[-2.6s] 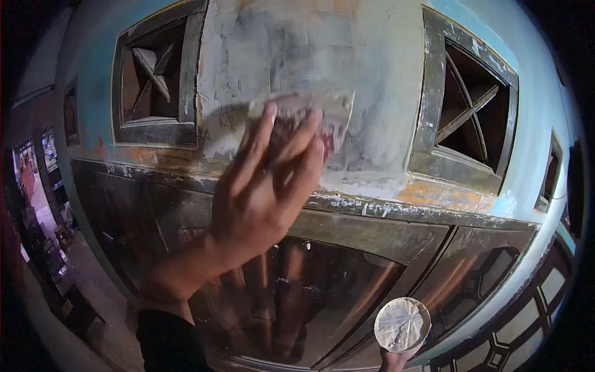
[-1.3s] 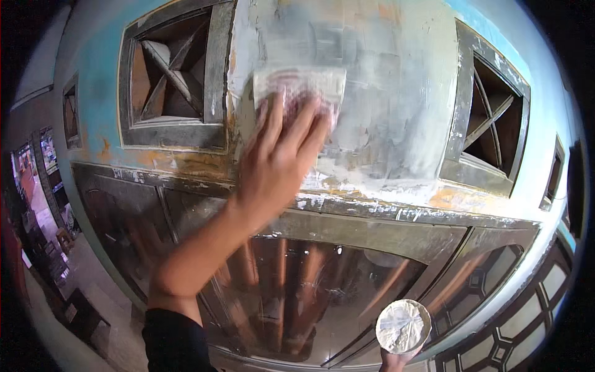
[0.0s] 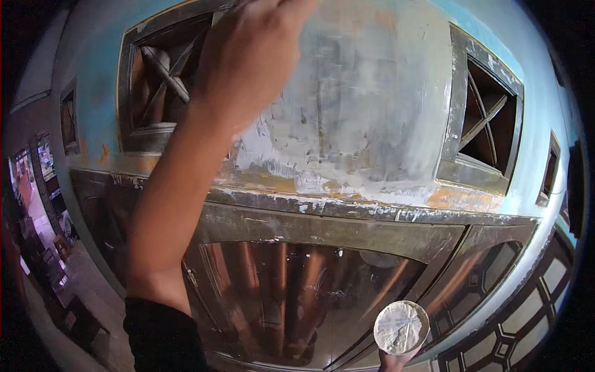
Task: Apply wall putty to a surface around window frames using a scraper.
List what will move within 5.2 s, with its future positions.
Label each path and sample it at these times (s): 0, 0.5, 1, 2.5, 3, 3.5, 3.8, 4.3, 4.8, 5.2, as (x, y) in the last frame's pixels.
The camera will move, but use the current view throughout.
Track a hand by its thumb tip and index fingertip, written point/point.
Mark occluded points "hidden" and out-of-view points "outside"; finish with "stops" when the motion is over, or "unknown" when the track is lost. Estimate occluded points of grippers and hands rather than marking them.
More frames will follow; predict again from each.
putty-smeared red plastic scraper: hidden (290, 55) hidden hidden (382, 146) (381, 81) (407, 253) (422, 326) (424, 332) (423, 332)
round tub of white putty: (401, 327) (403, 331) (406, 323) (430, 322) (432, 324) (429, 328) (433, 321) (431, 331) (426, 334) (424, 335)
left hand: (285, 11)/outside (288, 87)/(316, 62) (328, 3)/outside (373, 15)/outside (378, 186)/(400, 155) (386, 122)/(402, 100) (392, 283)/(408, 266) (403, 345)/(414, 339) (404, 343)/(411, 337) (403, 347)/(415, 342)
right hand: (425, 328)/(414, 314) (424, 333)/(413, 316) (430, 324)/(418, 306) (450, 322)/(441, 306) (451, 323)/(443, 308) (450, 330)/(440, 313) (453, 326)/(443, 307) (451, 329)/(441, 310) (449, 332)/(432, 314) (447, 331)/(430, 314)

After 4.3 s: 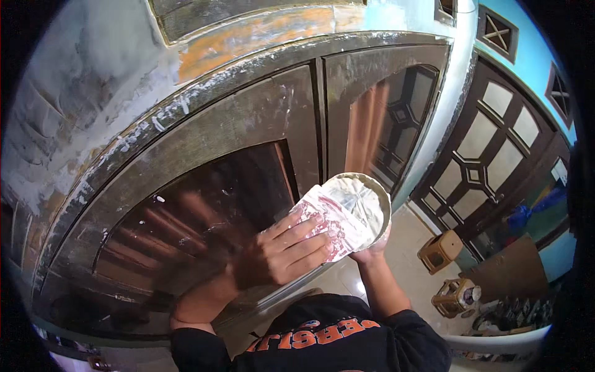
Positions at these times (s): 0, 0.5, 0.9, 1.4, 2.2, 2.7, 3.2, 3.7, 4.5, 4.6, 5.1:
putty-smeared red plastic scraper: (324, 223) (337, 225) (340, 223) (335, 219) (338, 220) (340, 221) (347, 214) (342, 219) (334, 224) stops
round tub of white putty: (356, 210) (352, 216) (351, 219) stops
left hand: (312, 257)/(321, 245) (318, 250)/(321, 240) (323, 252)/(335, 240) (319, 243)/(325, 235) (323, 242)/(329, 236) (326, 242)/(332, 236) (336, 237)/(343, 230) (328, 241)/(335, 234) (318, 247)/(325, 240) (315, 250)/(322, 245) (317, 248)/(322, 244)
right hand: (384, 198)/(355, 182) (384, 202)/(345, 190) stops

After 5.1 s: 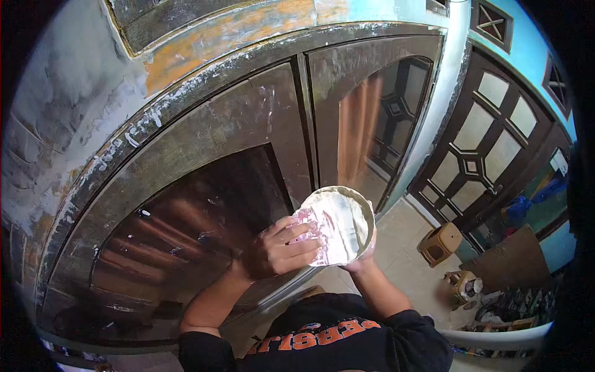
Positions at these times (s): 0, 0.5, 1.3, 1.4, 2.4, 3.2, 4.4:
round tub of white putty: (338, 225) (339, 225) (349, 220) (346, 219) (323, 224) hidden (303, 238)
left hand: (306, 256)/(311, 252) (304, 256)/(311, 251) (319, 252)/(332, 243) (318, 251)/(331, 242) unknown
right hand: (370, 204)/(330, 197) (371, 203)/(331, 195) (363, 205)/(338, 196) (360, 203)/(334, 194) (349, 208)/(319, 200) unknown

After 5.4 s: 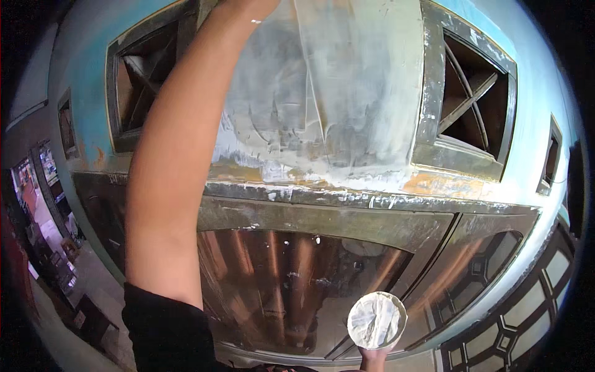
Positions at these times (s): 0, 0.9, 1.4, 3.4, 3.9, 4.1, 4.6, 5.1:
putty-smeared red plastic scraper: hidden (297, 9) (300, 76) (357, 27) (361, 119) (360, 160) (335, 122) (303, 81)
left hand: outside (320, 16)/(320, 7) (316, 116)/(322, 83) (374, 63)/(376, 43) (374, 161)/(385, 128) (369, 204)/(378, 172) outside (305, 118)/(327, 84)

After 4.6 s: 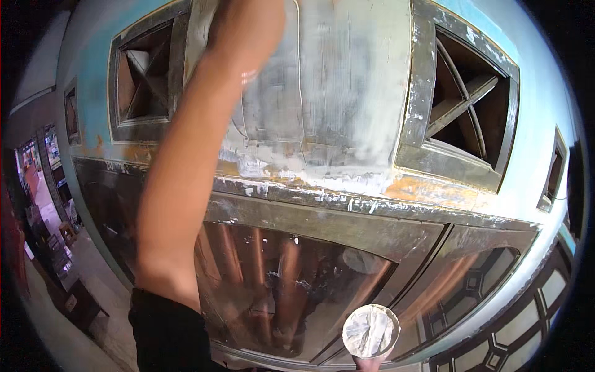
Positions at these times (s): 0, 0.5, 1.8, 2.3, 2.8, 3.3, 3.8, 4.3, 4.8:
putty-smeared red plastic scraper: (319, 120) (288, 77) (211, 19) (220, 106) (235, 94) (252, 81) (261, 111) (269, 141) hidden
round tub of white putty: (371, 331) (367, 331) hidden hidden hidden (364, 345) (361, 343) (377, 340) (385, 339)
left hand: outside (288, 115)/(311, 81) (222, 60)/(239, 27) (226, 142)/(241, 113) outside (262, 118)/(274, 98) outside (275, 183)/(286, 162) outside

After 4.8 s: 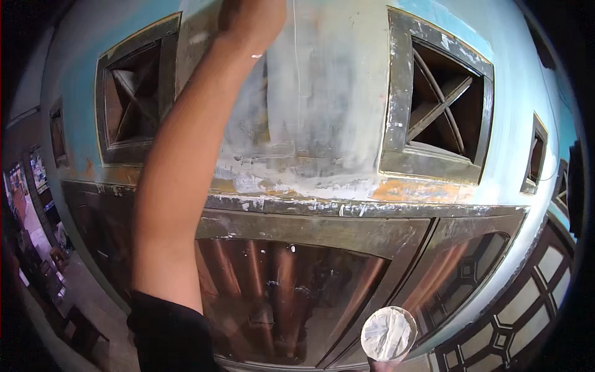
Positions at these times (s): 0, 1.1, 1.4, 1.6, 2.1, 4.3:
putty-smeared red plastic scraper: hidden (316, 15) (318, 144) (336, 104) (336, 86) hidden
left hand: outside (325, 49)/(336, 32) (321, 182)/(338, 158) (339, 142)/(358, 115) (336, 125)/(352, 106) (287, 0)/outside

